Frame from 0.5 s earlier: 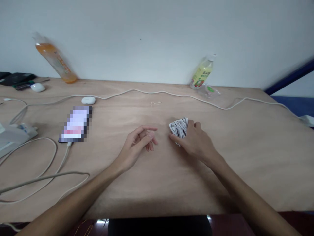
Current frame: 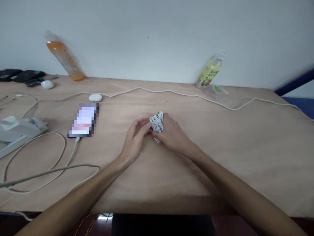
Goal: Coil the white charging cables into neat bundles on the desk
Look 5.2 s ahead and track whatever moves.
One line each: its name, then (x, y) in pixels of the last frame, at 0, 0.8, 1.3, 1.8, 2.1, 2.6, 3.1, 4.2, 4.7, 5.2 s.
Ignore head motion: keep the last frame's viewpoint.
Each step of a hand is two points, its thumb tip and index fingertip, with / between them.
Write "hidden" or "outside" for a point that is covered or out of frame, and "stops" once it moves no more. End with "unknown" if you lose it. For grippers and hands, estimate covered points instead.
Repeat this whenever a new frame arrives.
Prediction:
bunch of coiled white cables: (157, 125) (144, 119) (146, 121) (143, 121) (143, 121) (144, 120) (142, 121) stops
single coiled white cable: hidden hidden (139, 120) (123, 108) (125, 119) (126, 117) (128, 116) (128, 116) (122, 116) (129, 118)
left hand: (151, 123)/(149, 119) (135, 115)/(136, 113) (142, 116)/(138, 119) (127, 108)/(127, 112) (132, 113)/(129, 113) (141, 118)/(137, 121) (123, 116)/(123, 120) (137, 119)/(133, 122) (120, 119)/(117, 121) (128, 118)/(126, 121)
right hand: (155, 132)/(156, 122) (151, 116)/(145, 118) (139, 122)/(145, 112) (147, 118)/(149, 116) (147, 119)/(149, 114) (146, 119)/(150, 114) (146, 119)/(151, 114) (146, 119)/(150, 115) stops

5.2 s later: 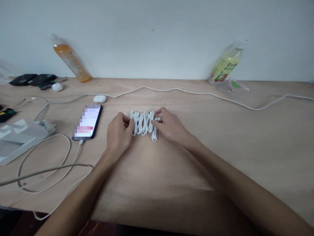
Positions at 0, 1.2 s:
left hand: (131, 120)/(129, 123) (150, 126)/(150, 124)

